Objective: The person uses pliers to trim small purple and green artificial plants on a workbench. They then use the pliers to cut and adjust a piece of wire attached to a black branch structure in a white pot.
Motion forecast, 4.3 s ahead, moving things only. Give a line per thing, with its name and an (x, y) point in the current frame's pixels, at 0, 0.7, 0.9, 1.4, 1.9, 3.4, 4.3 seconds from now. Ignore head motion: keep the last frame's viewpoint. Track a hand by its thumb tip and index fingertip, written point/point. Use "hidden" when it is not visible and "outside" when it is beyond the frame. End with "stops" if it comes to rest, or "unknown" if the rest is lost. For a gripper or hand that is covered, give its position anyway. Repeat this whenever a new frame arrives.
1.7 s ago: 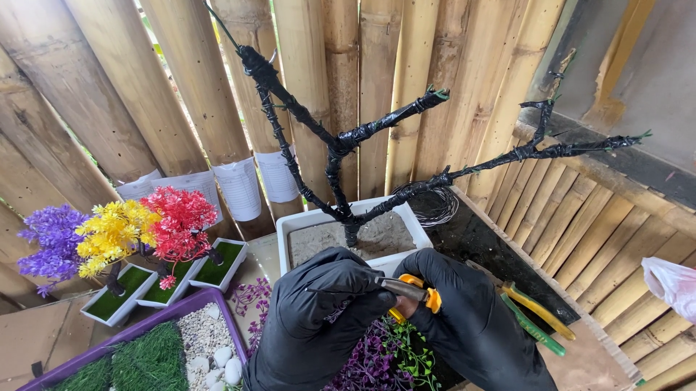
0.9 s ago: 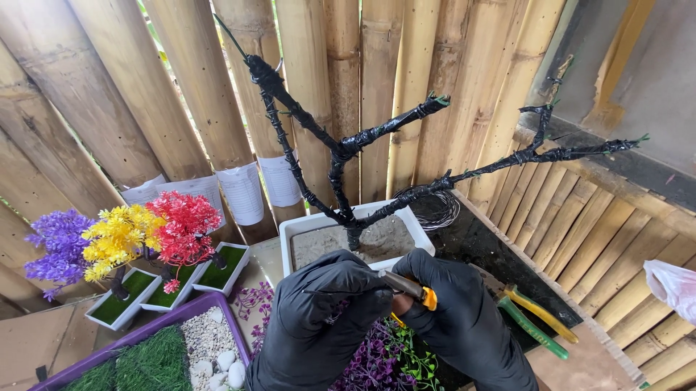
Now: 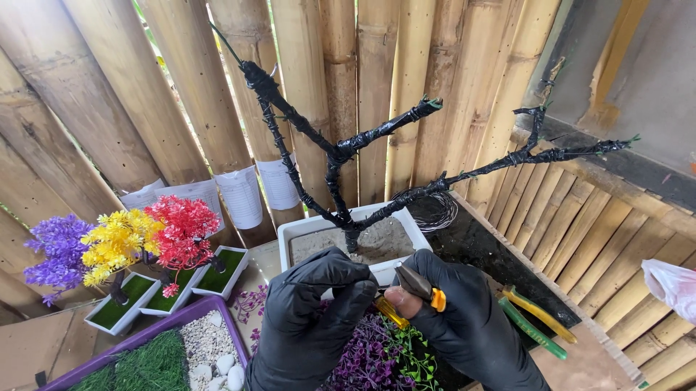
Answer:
orange and black long-nose pliers: (424, 290) (427, 290) (423, 299) (422, 301) (419, 301) (464, 250) (427, 294)
left hand: (368, 278)/(366, 285) (379, 296)/(379, 295) (389, 297)/(391, 293) (389, 299)/(391, 298) (391, 298)/(388, 294) (391, 302)/(381, 292) (401, 296)/(399, 290)
right hand: (389, 292)/(402, 289) (396, 287)/(400, 268) (396, 298)/(395, 282) (396, 302)/(395, 285) (394, 303)/(396, 277) (435, 250)/(442, 237) (398, 296)/(400, 269)

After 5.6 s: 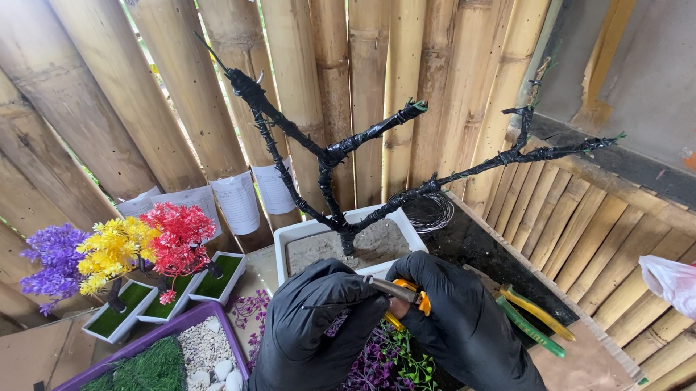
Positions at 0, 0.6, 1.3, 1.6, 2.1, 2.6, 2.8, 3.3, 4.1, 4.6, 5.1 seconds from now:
orange and black long-nose pliers: (410, 294) (411, 291) (411, 294) (411, 294) (409, 292) (399, 271) (403, 276) (399, 276) (434, 284) (426, 297) (418, 303)
short thin dark wire piece: hidden hidden hidden hidden hidden (353, 294) (358, 298) (364, 300) (374, 304) (377, 306) (379, 308)
left hand: (379, 297)/(375, 291) (379, 294)/(376, 286) (382, 292)/(377, 284) (382, 292)/(375, 285) (380, 291)/(375, 286) (377, 274)/(367, 281) (383, 284)/(378, 280) (382, 283)/(375, 277) (393, 300)/(388, 291) (400, 309)/(396, 301) (396, 305)/(389, 302)
right hand: (387, 300)/(393, 282) (385, 298)/(388, 271) (390, 298)/(391, 272) (388, 296)/(389, 280) (387, 294)/(387, 281) (377, 271)/(382, 258) (383, 279)/(390, 260) (381, 277)/(389, 266) (400, 281)/(405, 268) (400, 298)/(401, 269) (393, 303)/(389, 286)

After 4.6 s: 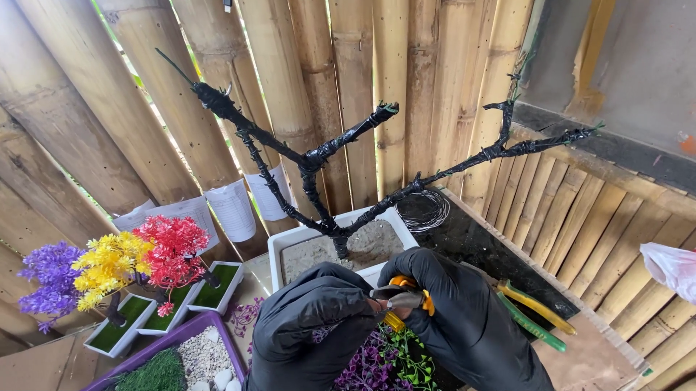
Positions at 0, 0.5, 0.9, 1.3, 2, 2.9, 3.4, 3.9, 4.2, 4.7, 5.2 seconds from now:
orange and black long-nose pliers: (413, 299) (404, 306) (399, 305) (402, 304) (482, 297) (467, 305) (483, 286) (418, 322) (402, 327) (407, 308) (409, 317)
short thin dark wire piece: (353, 313) (355, 315) (345, 315) (349, 312) (331, 304) (328, 297) (321, 297) (358, 315) (343, 311) stops
left hand: (376, 314)/(373, 306) (372, 311)/(365, 308) (367, 307)/(362, 311) (367, 305)/(362, 305) (352, 293)/(345, 294) (353, 291)/(351, 294) (349, 292)/(350, 294) (389, 321)/(395, 327) (372, 310)/(380, 310) (385, 317)/(394, 312) (375, 319)/(376, 316)
right hand: (386, 302)/(388, 272) (377, 307)/(374, 290) (372, 307)/(369, 284) (373, 304)/(375, 286) (468, 310)/(492, 297) (455, 308)/(466, 284) (482, 297)/(492, 295) (411, 334)/(400, 312) (403, 340)/(399, 311) (398, 326)/(399, 290) (401, 346)/(409, 295)

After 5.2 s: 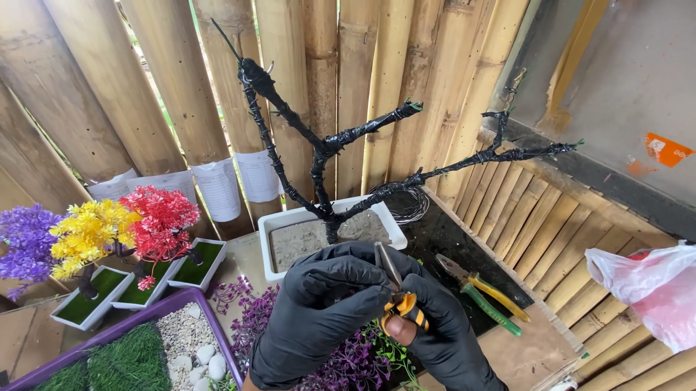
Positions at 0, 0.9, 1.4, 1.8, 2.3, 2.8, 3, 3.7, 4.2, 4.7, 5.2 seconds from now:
orange and black long-nose pliers: (400, 295) (424, 354) (428, 363) (433, 372) (431, 374) (432, 365) (432, 365) (439, 379) stops
short thin dark wire piece: (361, 285) (347, 303) (347, 311) (349, 322) (343, 324) (340, 311) (340, 310) (348, 324) (350, 322) stops
left hand: (389, 288)/(389, 287) (370, 304)/(374, 299) (370, 315)/(380, 318) (373, 323)/(384, 327) (370, 330)/(367, 337) (371, 324)/(379, 326) (373, 323)/(376, 325) (378, 340)/(386, 341) (375, 338)/(382, 335) (378, 340)/(388, 334) (379, 334)/(385, 329)
right hand: (391, 321)/(402, 276) (436, 376)/(438, 328) (418, 382)/(413, 362) outside/(428, 346) outside/(423, 360) (439, 384)/(450, 327) (443, 387)/(449, 333) outside/(447, 350) outside/(448, 346) outside/(449, 344) outside/(453, 338)

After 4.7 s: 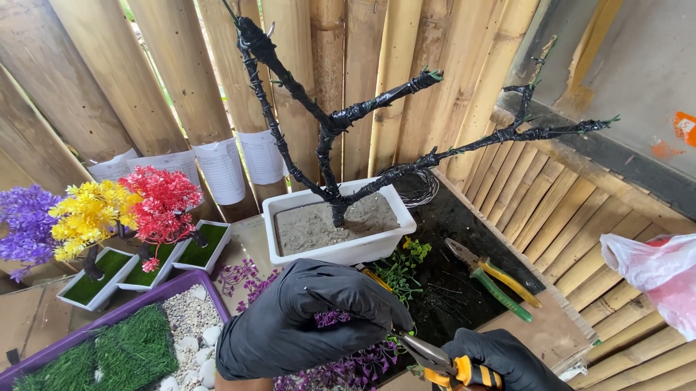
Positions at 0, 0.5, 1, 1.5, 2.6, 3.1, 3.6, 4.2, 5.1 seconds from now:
orange and black long-nose pliers: (446, 365) (444, 365) (449, 375) (452, 379) (452, 372) (446, 352) (441, 335) stops
short thin dark wire piece: (353, 314) (355, 310) hidden hidden hidden (358, 312) (344, 292) stops
left hand: (385, 335)/(395, 327) (386, 328)/(392, 323) (390, 341)/(389, 333) (387, 350)/(397, 346) (399, 343)/(406, 337) (388, 326)/(383, 324) (369, 303)/(379, 299) (374, 299)/(380, 296) (373, 302)/(390, 298)
right hand: outside/(456, 330) outside/(460, 324) outside/(461, 335) outside/(459, 336) outside/(464, 335) (464, 375)/(453, 327) (448, 355)/(450, 357) (461, 363)/(449, 317) (464, 368)/(455, 317)

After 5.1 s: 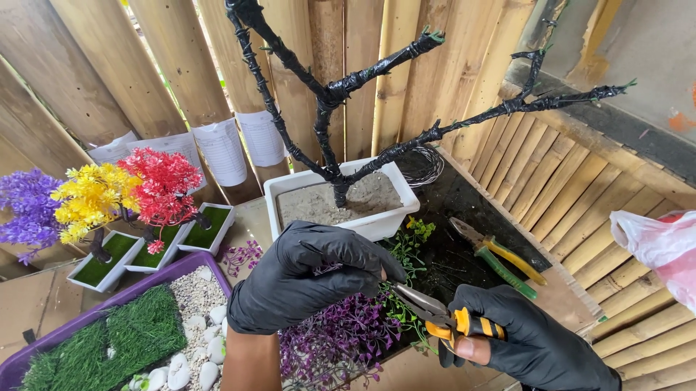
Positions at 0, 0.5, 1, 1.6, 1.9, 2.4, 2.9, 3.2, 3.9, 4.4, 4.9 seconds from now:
orange and black long-nose pliers: (446, 318) (442, 319) (432, 319) (433, 324) (435, 324) (436, 323) (437, 318) (437, 319) (430, 315) (430, 305) (430, 309)
short thin dark wire piece: (348, 268) (347, 270) (343, 266) (345, 269) (345, 268) (346, 268) (347, 266) (349, 266) (349, 264) (357, 257) (360, 263)
left hand: (374, 278)/(392, 275) (375, 279)/(382, 281) (375, 277)/(385, 278) (374, 280)/(381, 283) (374, 279)/(379, 285) (378, 281)/(387, 281) (375, 275)/(381, 278) (379, 275)/(383, 277) (376, 275)/(385, 274) (383, 268)/(392, 266) (384, 272)/(394, 267)
right hand: (469, 345)/(460, 295) (444, 340)/(440, 323) (441, 343)/(446, 293) (446, 350)/(457, 297) (442, 346)/(459, 298) (439, 345)/(456, 297) (439, 346)/(463, 290) (435, 338)/(435, 316) (430, 339)/(451, 289) (429, 328)/(457, 282) (431, 334)/(455, 281)

